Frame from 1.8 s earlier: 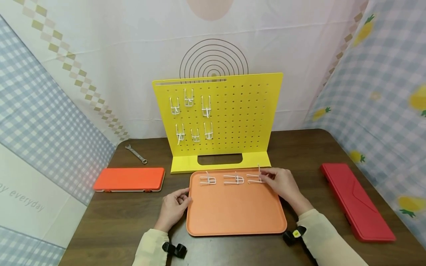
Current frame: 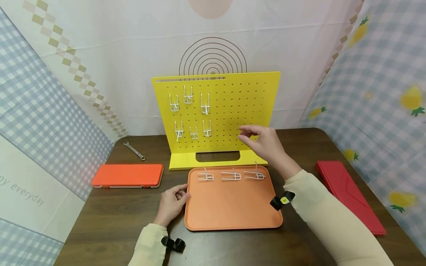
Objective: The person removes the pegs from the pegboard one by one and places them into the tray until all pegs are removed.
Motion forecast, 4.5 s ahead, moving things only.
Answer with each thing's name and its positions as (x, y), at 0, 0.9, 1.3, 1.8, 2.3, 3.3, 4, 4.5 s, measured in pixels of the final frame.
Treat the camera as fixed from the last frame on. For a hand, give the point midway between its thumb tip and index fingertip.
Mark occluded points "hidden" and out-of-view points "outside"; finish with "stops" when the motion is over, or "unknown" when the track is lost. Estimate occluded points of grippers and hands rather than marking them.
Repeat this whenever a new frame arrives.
right hand: (240, 134) (211, 118) (207, 113) (202, 113) (203, 112) (204, 111) (204, 111) (212, 115)

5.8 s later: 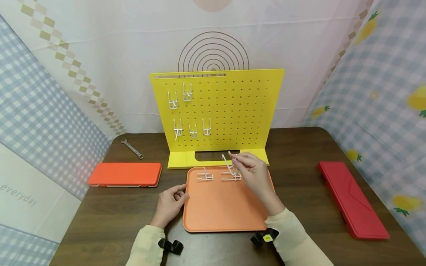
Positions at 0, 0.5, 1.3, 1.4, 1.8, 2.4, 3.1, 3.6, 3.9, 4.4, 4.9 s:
white wire peg hook: (229, 164) (219, 176) (204, 191) (204, 191) (204, 192) (205, 192) stops
right hand: (234, 158) (220, 167) (204, 182) stops

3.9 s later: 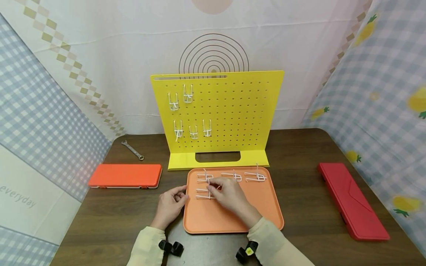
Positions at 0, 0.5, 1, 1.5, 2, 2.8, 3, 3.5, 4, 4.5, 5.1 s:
right hand: (209, 186) (213, 174) (216, 147) (209, 138) (206, 136) stops

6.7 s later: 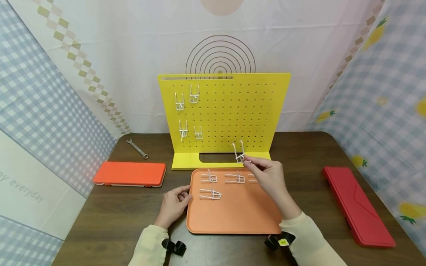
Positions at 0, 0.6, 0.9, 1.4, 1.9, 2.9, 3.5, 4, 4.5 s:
white wire peg hook: (239, 154) (246, 168) (245, 176) (241, 185) (240, 190) (236, 196) stops
right hand: (245, 160) (253, 163) (251, 168) (244, 179) (241, 185) (238, 191) (238, 191) (238, 189) (239, 185)

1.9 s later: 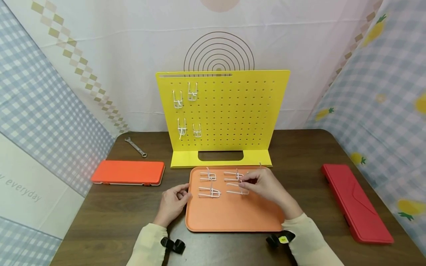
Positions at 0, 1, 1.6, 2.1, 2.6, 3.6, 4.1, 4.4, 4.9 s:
right hand: (240, 184) (237, 189) (237, 189) (237, 187) (238, 183) (218, 171) (209, 136) (207, 110) (195, 96)

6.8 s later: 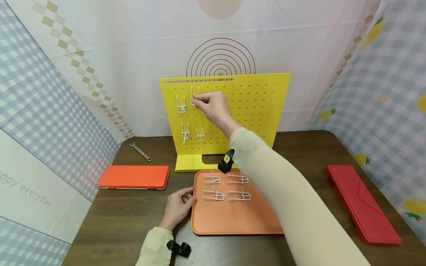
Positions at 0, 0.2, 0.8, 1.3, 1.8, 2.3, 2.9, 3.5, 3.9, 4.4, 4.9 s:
white wire peg hook: (195, 97) (195, 96) (192, 98) (215, 120) (251, 150) (267, 176) (266, 186) (265, 194) stops
right hand: (194, 100) (193, 99) (193, 101) (221, 123) (258, 155) (277, 176) (271, 183) (266, 188) stops

